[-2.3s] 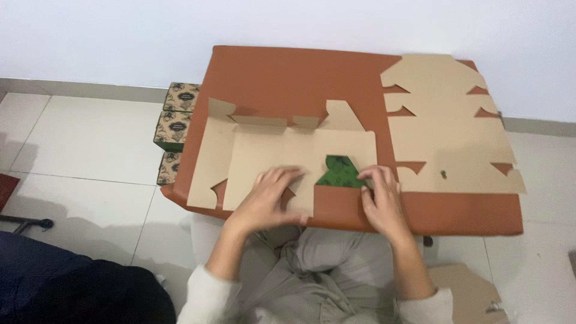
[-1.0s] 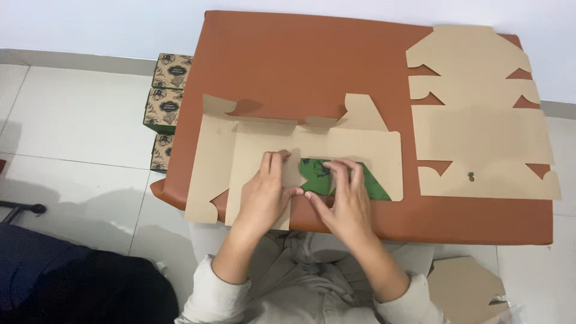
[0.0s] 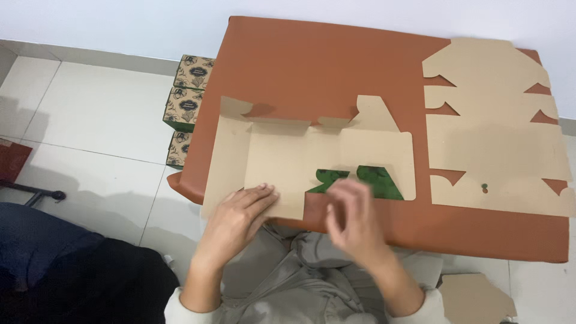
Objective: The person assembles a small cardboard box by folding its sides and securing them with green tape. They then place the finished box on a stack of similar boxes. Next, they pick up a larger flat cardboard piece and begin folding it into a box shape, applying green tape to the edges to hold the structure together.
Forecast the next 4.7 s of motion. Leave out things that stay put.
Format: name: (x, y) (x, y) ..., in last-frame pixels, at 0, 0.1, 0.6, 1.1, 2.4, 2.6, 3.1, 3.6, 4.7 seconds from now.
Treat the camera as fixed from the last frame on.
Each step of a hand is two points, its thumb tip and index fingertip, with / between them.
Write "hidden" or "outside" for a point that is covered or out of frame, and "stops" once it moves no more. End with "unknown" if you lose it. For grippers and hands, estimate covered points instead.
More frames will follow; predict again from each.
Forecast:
brown cardboard box blank with green printed outside: (304, 158) (310, 158) (308, 158) (309, 154) (310, 161) (313, 160) (316, 158) (322, 146) (324, 144)
left hand: (269, 215)/(278, 197) (278, 216)/(285, 202) (252, 208)/(264, 202) (262, 195)/(239, 154) (285, 244)/(288, 219) (285, 198)/(294, 176) (305, 196)/(309, 134) (292, 123)/(293, 109) (252, 165)/(252, 167)
right hand: (330, 207)/(329, 187) (309, 225)/(304, 202) (322, 212)/(308, 201) (306, 190)/(308, 188) (375, 217)/(357, 205) (341, 194)/(334, 186) (340, 193)/(359, 161) (364, 161)/(369, 135) (318, 239)/(311, 216)

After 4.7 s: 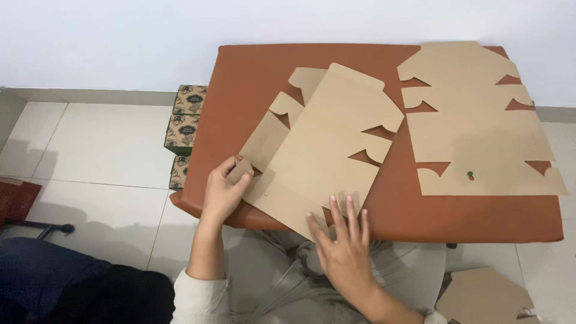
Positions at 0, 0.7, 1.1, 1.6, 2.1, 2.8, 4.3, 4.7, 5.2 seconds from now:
brown cardboard box blank with green printed outside: (313, 147) (316, 155) (313, 148) (308, 143) (303, 136) (292, 127) (294, 143) (294, 139) (295, 145)
left hand: (249, 172)/(249, 174) (258, 203)/(255, 187) (271, 232)/(274, 182) (276, 222)/(262, 186) (270, 213)/(267, 178) (273, 185)/(275, 173) (318, 193)/(313, 194) (312, 190)/(314, 185) (310, 226)/(310, 230)
right hand: (318, 238)/(308, 215) (345, 232)/(345, 238) (345, 227)/(338, 217) (342, 217)/(343, 214) (348, 205)/(339, 193) (346, 180)/(332, 176) (331, 203)/(327, 202) (315, 214)/(325, 192) (336, 220)/(337, 223)

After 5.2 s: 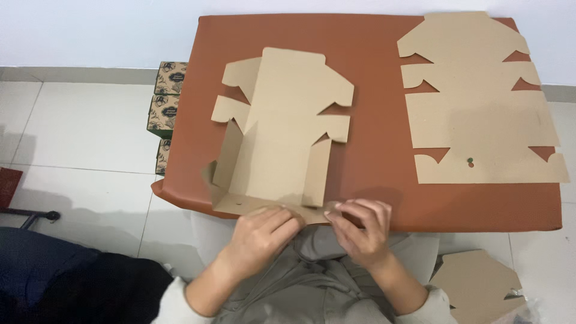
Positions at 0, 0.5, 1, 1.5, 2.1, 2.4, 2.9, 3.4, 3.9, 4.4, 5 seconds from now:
brown cardboard box blank with green printed outside: (283, 132) (273, 121) (275, 121) (274, 119) (273, 117) (274, 118) (273, 118) (276, 126) (280, 129) (276, 133) (279, 138)
left hand: (299, 220)/(299, 225) (309, 218)/(305, 204) (302, 212)/(304, 185) (284, 206)/(287, 188) (281, 207)/(288, 200) (281, 208)/(287, 201) (280, 205)/(287, 196) (275, 226)/(272, 199) (234, 216)/(234, 205) (238, 214)/(232, 210) (236, 215)/(223, 214)
right hand: (328, 211)/(328, 215) (332, 206)/(324, 202) (322, 208)/(314, 201) (308, 218)/(294, 208) (311, 198)/(303, 184) (313, 206)/(304, 195) (308, 220)/(299, 210) (313, 211)/(316, 191) (321, 220)/(333, 203) (341, 212)/(341, 207) (340, 200)/(324, 178)

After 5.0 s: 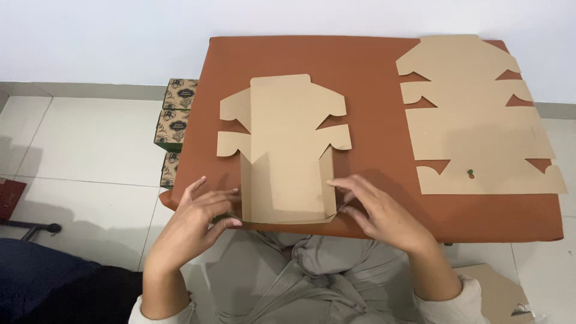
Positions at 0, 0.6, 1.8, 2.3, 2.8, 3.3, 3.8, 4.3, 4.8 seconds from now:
brown cardboard box blank with green printed outside: (284, 149) (287, 149) (298, 138) (304, 140) (314, 147) (316, 149) (320, 148) (325, 149) (312, 148)
left hand: (242, 224)/(230, 224) (305, 218)/(309, 203) (307, 200)/(301, 206) (311, 202)/(308, 203) (316, 209)/(312, 207) (319, 209)/(316, 215) (316, 208)/(313, 217) (322, 213)/(309, 229) (318, 213)/(308, 223)
right hand: (344, 210)/(328, 188) (330, 208)/(316, 194) (329, 197)/(327, 199) (318, 214)/(322, 216) (339, 199)/(327, 203) (310, 254)/(325, 231) (313, 237)/(314, 235) (315, 241)/(320, 243) (314, 248)/(318, 250)

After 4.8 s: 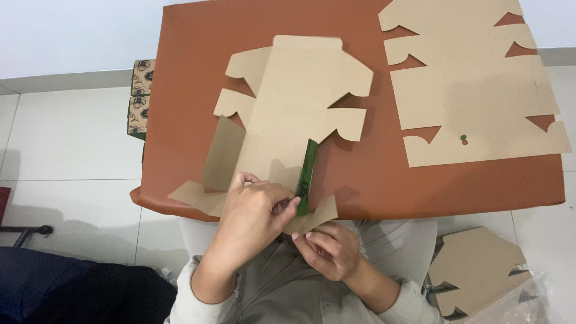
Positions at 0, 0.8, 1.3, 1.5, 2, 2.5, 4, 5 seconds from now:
brown cardboard box blank with green printed outside: (286, 129) (284, 125) (282, 117) (284, 116) (287, 124) (291, 119) (298, 113) (278, 130)
left hand: (297, 201)/(287, 212) (295, 198)/(290, 206) (275, 195)/(272, 198) (268, 195)/(268, 196) (267, 188)/(265, 192) (259, 182)/(263, 174) (283, 178)/(271, 179) (223, 192)/(253, 180)
right hand: (299, 236)/(301, 238) (299, 211)/(320, 178) (302, 177)/(304, 178) (292, 179)/(294, 176) (290, 175)/(280, 168) (289, 170)/(289, 171) (286, 173)/(286, 177) (364, 147)/(350, 157)

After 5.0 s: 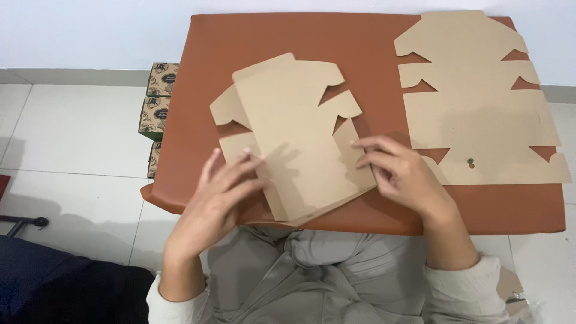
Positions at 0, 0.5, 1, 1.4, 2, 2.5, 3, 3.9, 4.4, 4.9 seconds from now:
brown cardboard box blank with green printed outside: (295, 140) (279, 148) (284, 149) (283, 149) (286, 151) (287, 155) (287, 148) (311, 136) (316, 125) (330, 122)
left hand: (237, 195)/(268, 185) (322, 189)/(316, 189) (322, 194)/(329, 193) (325, 192)/(329, 196) (329, 206)/(331, 200) (259, 213)/(266, 195) (256, 200)/(265, 189) (304, 211)/(296, 209) (283, 170)/(283, 172) (306, 210)/(307, 168)
right hand: (376, 162)/(362, 170) (343, 242)/(336, 204) (358, 196)/(358, 198) (348, 204)/(354, 203) (342, 202)/(341, 192) (346, 199)/(343, 192) (341, 193)/(333, 188) (372, 90)/(367, 68) (365, 136)/(366, 129) (377, 165)/(357, 153)

